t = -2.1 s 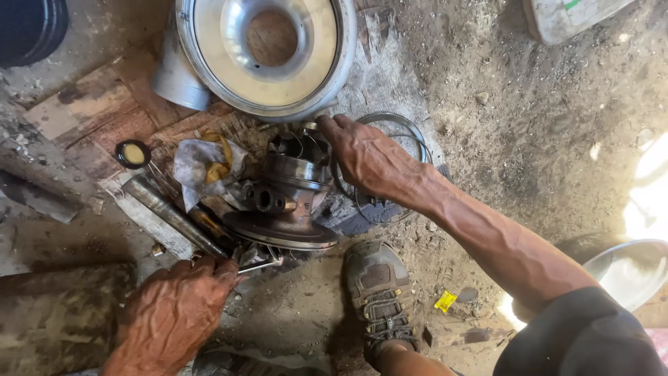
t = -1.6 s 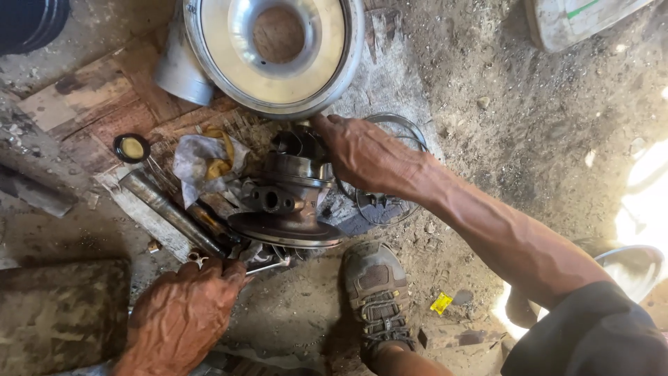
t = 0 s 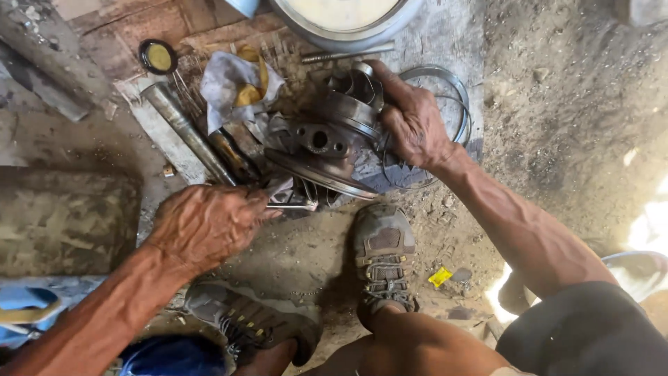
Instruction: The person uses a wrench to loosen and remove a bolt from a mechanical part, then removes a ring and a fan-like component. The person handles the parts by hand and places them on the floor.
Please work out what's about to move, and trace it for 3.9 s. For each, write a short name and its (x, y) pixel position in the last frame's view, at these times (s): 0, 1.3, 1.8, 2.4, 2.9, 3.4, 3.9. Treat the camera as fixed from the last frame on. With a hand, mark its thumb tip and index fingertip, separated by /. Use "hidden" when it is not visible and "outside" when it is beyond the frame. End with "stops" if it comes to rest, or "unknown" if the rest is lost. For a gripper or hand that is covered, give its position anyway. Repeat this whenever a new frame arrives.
short shiny combination wrench: (269, 206) (295, 207) (243, 213) (233, 209) (241, 205) (236, 205) (259, 201)
long dark combination wrench: (364, 69) (361, 72) (365, 73) (362, 72) (368, 76) (373, 71) (379, 70)
left hand: (253, 206)/(277, 179) (269, 207)/(273, 212) (261, 201)/(264, 185) (268, 203)/(263, 191) (265, 200)/(281, 186) (259, 209)/(274, 197) (227, 204)/(233, 191)
right hand: (393, 101)/(373, 59) (383, 130)/(373, 53) (368, 148)/(377, 55) (365, 145)/(375, 57) (366, 147)/(378, 56) (357, 144)/(368, 60) (372, 149)/(377, 52)

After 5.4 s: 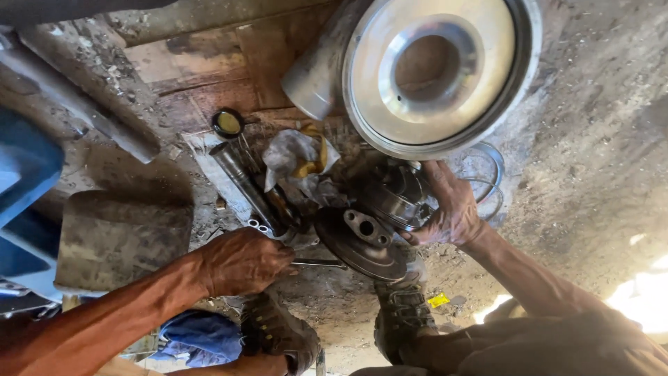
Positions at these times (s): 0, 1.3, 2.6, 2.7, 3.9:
turbocharger core assembly: (376, 217) (377, 233) (379, 231) (377, 230) (386, 223)
short shiny combination wrench: (299, 261) (306, 267) (342, 273) (340, 270) (310, 272)
left hand: (283, 269)/(274, 271) (297, 267)/(298, 263) (317, 269)/(324, 252) (316, 267)/(326, 247) (281, 278)/(287, 279)
right hand: (405, 245)/(423, 155) (404, 244)/(421, 161) (412, 247)/(431, 169) (412, 247)/(429, 170) (413, 239)/(443, 159)

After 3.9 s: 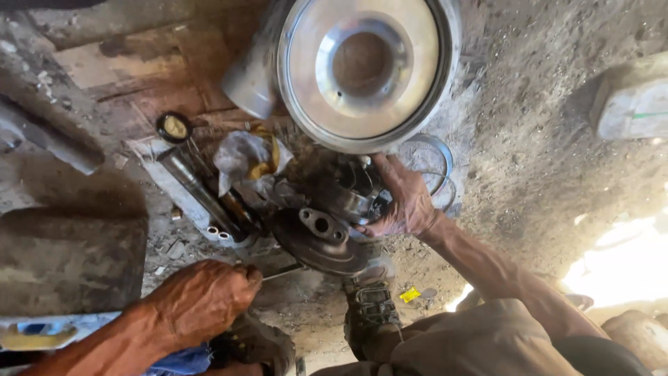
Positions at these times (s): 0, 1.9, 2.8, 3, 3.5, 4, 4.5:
turbocharger core assembly: (332, 217) (320, 251) (326, 231) (328, 229) (328, 228) (330, 225) (335, 217)
short shiny combination wrench: (267, 276) (298, 271) (253, 322) (250, 265) (251, 267) (271, 269) (274, 264)
left hand: (236, 285)/(242, 286) (269, 234)/(280, 225) (279, 287)/(269, 300) (278, 262)/(277, 245) (288, 263)/(263, 267) (261, 274)/(239, 270) (262, 266)/(252, 269)
right hand: (360, 231)/(379, 151) (353, 248)/(366, 172) (359, 255)/(372, 168) (357, 254)/(374, 164) (359, 252)/(371, 168) (350, 248)/(364, 165) (361, 234)/(373, 152)

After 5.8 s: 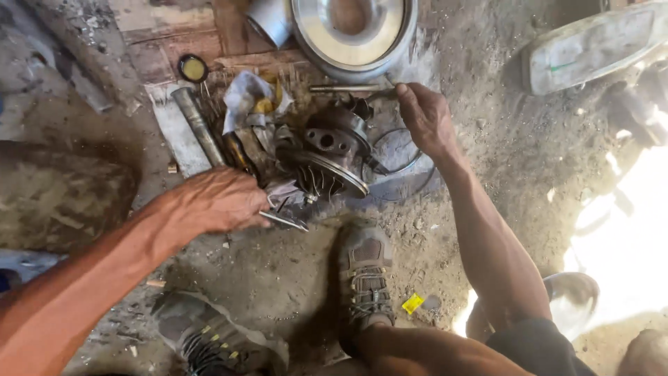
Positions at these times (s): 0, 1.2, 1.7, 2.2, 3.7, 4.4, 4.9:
turbocharger core assembly: (328, 148) (330, 161) (321, 178) (318, 171) (314, 165) (320, 164) (322, 166)
short shiny combination wrench: (271, 216) (233, 120) stops
long dark combination wrench: (384, 93) (380, 111) stops
left hand: (265, 231)/(238, 214) (347, 132)/(324, 141) (313, 163)/(308, 143) (335, 181)/(299, 139) (328, 163)/(288, 146) (339, 164)/(294, 148) (340, 162)/(298, 148)
right hand: (395, 87)/(389, 101) (338, 129)/(335, 139) (321, 174)/(327, 150) (360, 149)/(352, 136) (305, 234)/(303, 235) (309, 230)/(304, 231) (308, 230)/(304, 236)

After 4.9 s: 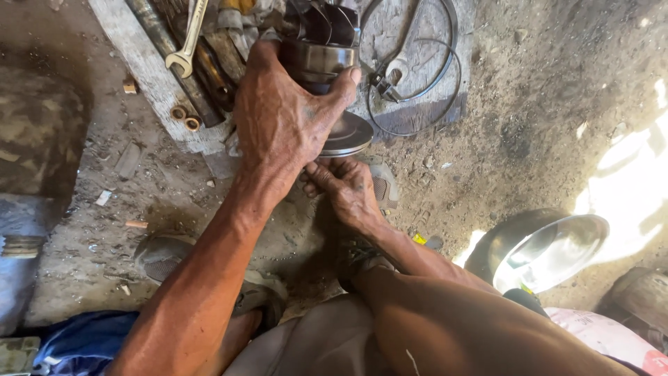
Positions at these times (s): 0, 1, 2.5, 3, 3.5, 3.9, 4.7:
turbocharger core assembly: (324, 84) (340, 100) (310, 100) (321, 98) (326, 98) (337, 92) (335, 98)
left hand: (348, 75)/(291, 55) (282, 63)/(263, 20) (275, 129)/(275, 124) (275, 118)/(275, 114) (277, 119)/(277, 114) (270, 123)/(268, 120) (270, 131)/(268, 129)
right hand: (307, 167)/(301, 174) (364, 89)/(348, 73) (314, 82)/(312, 69) (351, 75)/(342, 66) (360, 75)/(348, 74) (383, 76)/(360, 69) (393, 78)/(366, 70)

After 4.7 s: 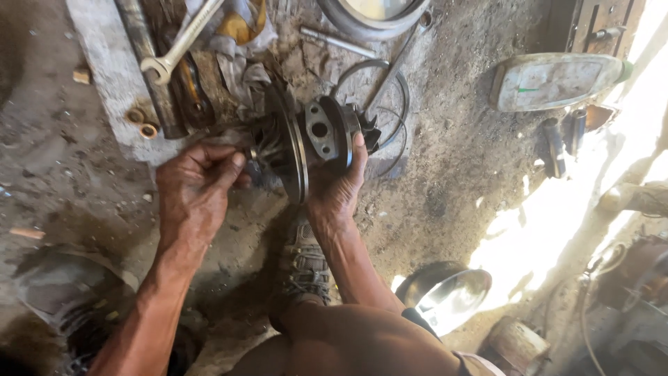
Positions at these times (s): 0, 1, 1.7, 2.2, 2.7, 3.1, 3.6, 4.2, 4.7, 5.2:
turbocharger core assembly: (311, 138) (247, 142) (248, 135) (243, 132) (246, 129) (242, 132) (244, 134) (244, 135) (245, 134) (252, 135)
left hand: (241, 154)/(239, 151) (213, 67)/(214, 57) (213, 73)/(213, 66) (206, 65)/(214, 61) (213, 60)/(211, 53) (214, 68)/(213, 67) (211, 69)/(206, 67) (206, 65)/(207, 63) (205, 63)/(208, 61) (116, 59)/(114, 76)
right hand: (366, 134)/(339, 120) (218, 136)/(237, 65) (223, 156)/(249, 71) (213, 146)/(264, 75) (219, 142)/(266, 67) (231, 134)/(266, 92) (224, 134)/(244, 82) (225, 136)/(241, 86) (225, 134)/(244, 87) (239, 118)/(266, 96)

